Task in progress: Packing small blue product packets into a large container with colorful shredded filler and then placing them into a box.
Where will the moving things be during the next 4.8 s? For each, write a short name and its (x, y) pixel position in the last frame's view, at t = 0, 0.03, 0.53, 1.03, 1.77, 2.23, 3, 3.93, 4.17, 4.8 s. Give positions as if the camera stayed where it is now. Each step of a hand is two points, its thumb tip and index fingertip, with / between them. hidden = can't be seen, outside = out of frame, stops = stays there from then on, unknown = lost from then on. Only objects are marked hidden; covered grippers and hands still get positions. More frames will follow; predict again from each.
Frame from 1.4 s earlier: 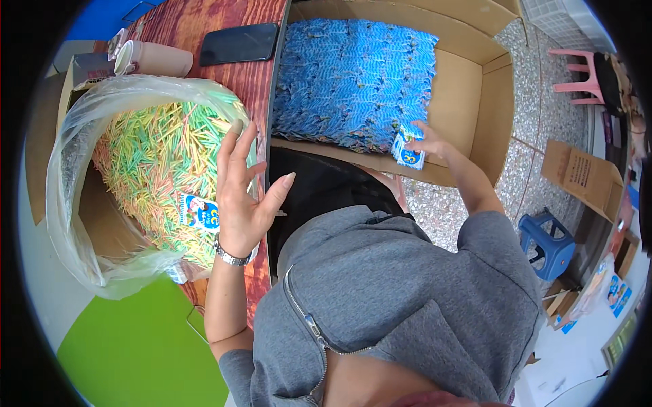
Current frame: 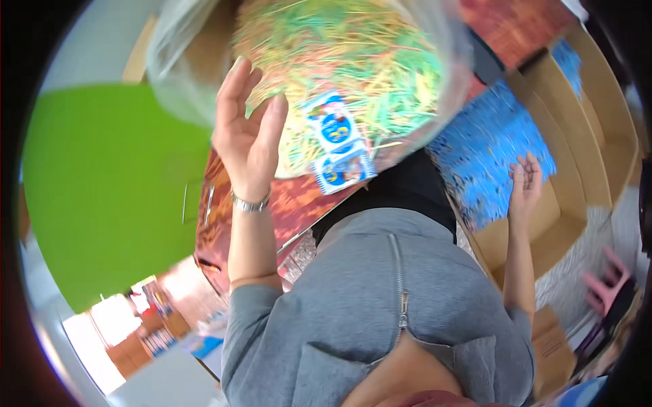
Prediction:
small blue and white packet: (332, 122) (332, 122) (332, 122) (316, 113) (312, 113) (302, 91) (276, 114) (261, 139) (263, 137) (250, 132)
left hand: (285, 103)/(249, 66) (266, 103)/(229, 73) (305, 160)/(298, 142) (318, 128)/(295, 107) (308, 112)/(320, 118) (305, 115)/(274, 94) (278, 130)/(267, 130) (262, 148)/(256, 151) (263, 149)/(256, 150) (260, 137)/(258, 140)
right hand: (514, 168)/(521, 154) (511, 154)/(516, 137) (335, 103)/(328, 89) (333, 85)/(319, 83) (309, 94)/(294, 86) (300, 63)/(291, 60) (251, 102)/(248, 102) (259, 126)/(262, 119) (260, 118)/(266, 113) (241, 84)/(250, 92)

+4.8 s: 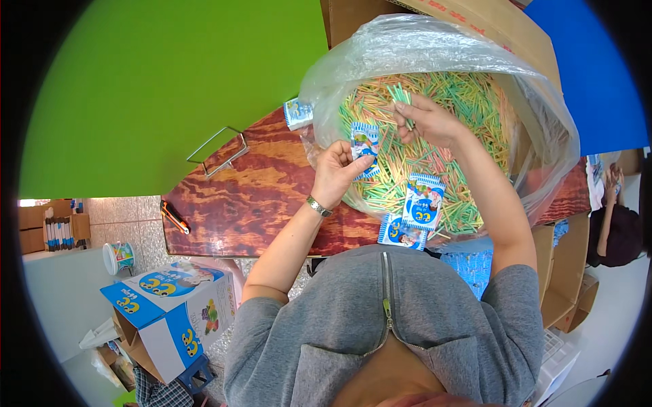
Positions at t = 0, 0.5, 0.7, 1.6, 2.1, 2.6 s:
small blue and white packet: (365, 148) (374, 143) (371, 139) (375, 136) (293, 126) (299, 126)
bunch of colorful candy sticks: (401, 101) (396, 122) (388, 125) hidden hidden hidden
left hand: (367, 158)/(361, 158) (369, 151)/(360, 151) (368, 148)/(358, 149) (375, 154)/(365, 140) (297, 141)/(296, 138) (291, 126)/(280, 120)
right hand: (395, 105)/(387, 113) (402, 134)/(412, 125) (400, 138)/(408, 126) (395, 137)/(386, 109) (433, 172)/(428, 155) (440, 181)/(436, 171)

